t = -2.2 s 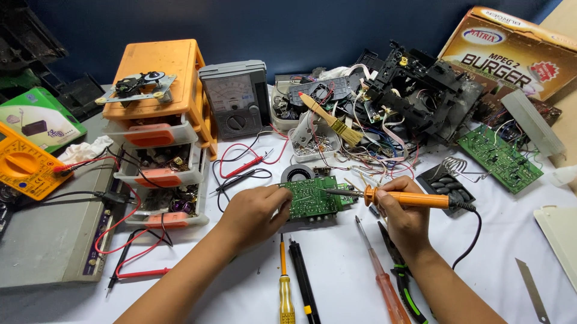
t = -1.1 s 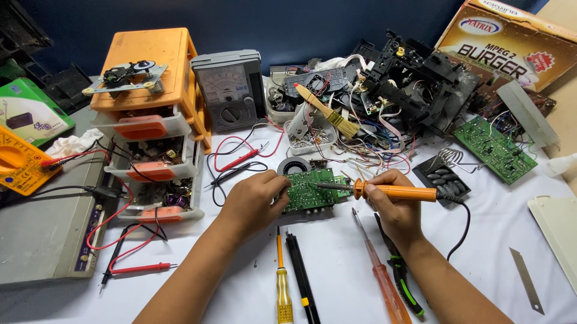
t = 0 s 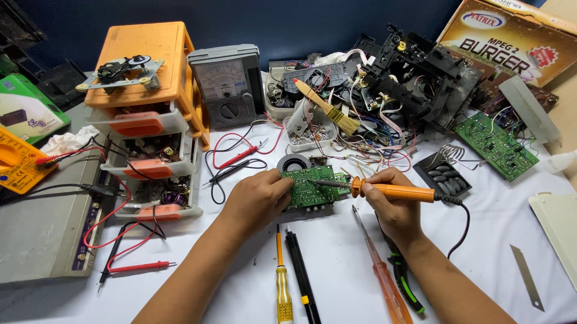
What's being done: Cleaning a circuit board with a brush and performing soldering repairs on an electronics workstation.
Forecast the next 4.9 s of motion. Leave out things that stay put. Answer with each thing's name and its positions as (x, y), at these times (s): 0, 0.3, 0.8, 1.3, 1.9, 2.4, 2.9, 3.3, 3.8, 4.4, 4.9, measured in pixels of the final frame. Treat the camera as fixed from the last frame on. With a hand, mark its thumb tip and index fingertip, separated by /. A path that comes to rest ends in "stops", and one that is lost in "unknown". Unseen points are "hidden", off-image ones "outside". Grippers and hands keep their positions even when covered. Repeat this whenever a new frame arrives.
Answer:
left hand: (285, 192)/(288, 185) (286, 189)/(287, 184) (282, 185)/(286, 181) (286, 187)/(287, 185) (286, 187)/(287, 185) (281, 185)/(285, 181) (281, 186)/(285, 180) (283, 186)/(286, 181) (282, 186)/(285, 181) (283, 185)/(285, 181) (279, 182)/(283, 180)

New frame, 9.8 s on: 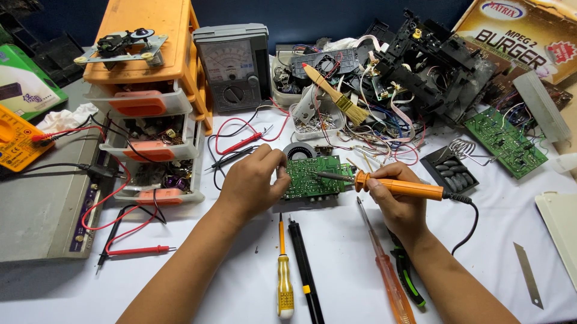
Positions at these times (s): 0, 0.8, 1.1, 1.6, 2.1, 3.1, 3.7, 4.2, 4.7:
orange soldering iron: (389, 184) (400, 180) (401, 179) (402, 179) (400, 180) (400, 181) (390, 182) (384, 186) (383, 187)
right hand: (374, 178)/(373, 177) (385, 171)/(384, 172) (387, 171)/(386, 171) (389, 170)/(387, 170) (388, 171)/(386, 171) (387, 173)/(386, 173) (376, 177)/(375, 175) (370, 181)/(370, 177) (369, 182)/(369, 178)

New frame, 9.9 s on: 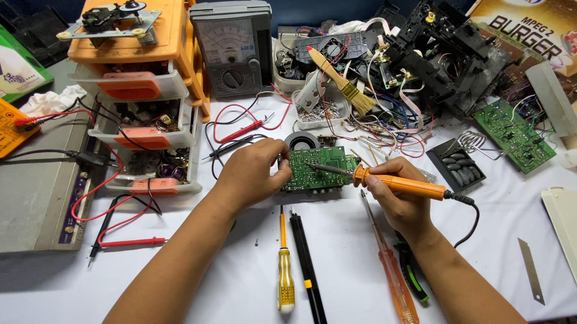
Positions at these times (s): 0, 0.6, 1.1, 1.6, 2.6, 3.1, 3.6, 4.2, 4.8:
orange soldering iron: (387, 181) (387, 181) (387, 180) (411, 175) (417, 170) (441, 163) (439, 174) (414, 189) (410, 188)
left hand: (284, 162)/(287, 159) (284, 161)/(285, 158) (283, 162)/(285, 159) (282, 157)/(283, 153) (292, 164)/(298, 157) (292, 166)/(295, 160) stops
right hand: (375, 175)/(372, 171) (373, 176)/(372, 170) (373, 175)/(372, 171) (395, 165)/(393, 164) (403, 158)/(401, 159) (424, 152)/(425, 150) (423, 165)/(422, 166) (400, 180)/(398, 180) (397, 180)/(396, 179)

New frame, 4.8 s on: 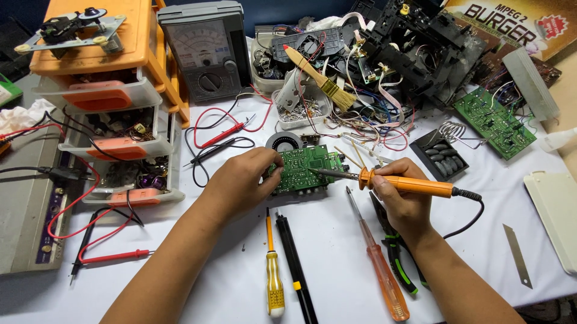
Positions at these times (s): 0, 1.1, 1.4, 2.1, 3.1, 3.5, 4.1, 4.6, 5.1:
orange soldering iron: (393, 183) (397, 182) (437, 163) outside (527, 150) (526, 158) stops
left hand: (278, 170)/(280, 164) (276, 166)/(280, 159) (260, 155)/(258, 152) (243, 142)/(241, 140) (232, 137)/(230, 136) (231, 139)/(230, 127) (274, 160)/(269, 130) (285, 204)/(281, 145) (281, 207)/(280, 149)
right hand: (379, 175)/(378, 175) (378, 172)/(378, 171) (422, 151)/(423, 149) outside (513, 133)/(519, 139) (509, 168)/(532, 148) (417, 200)/(411, 171) (367, 262)/(357, 248) (351, 89)/(347, 83)

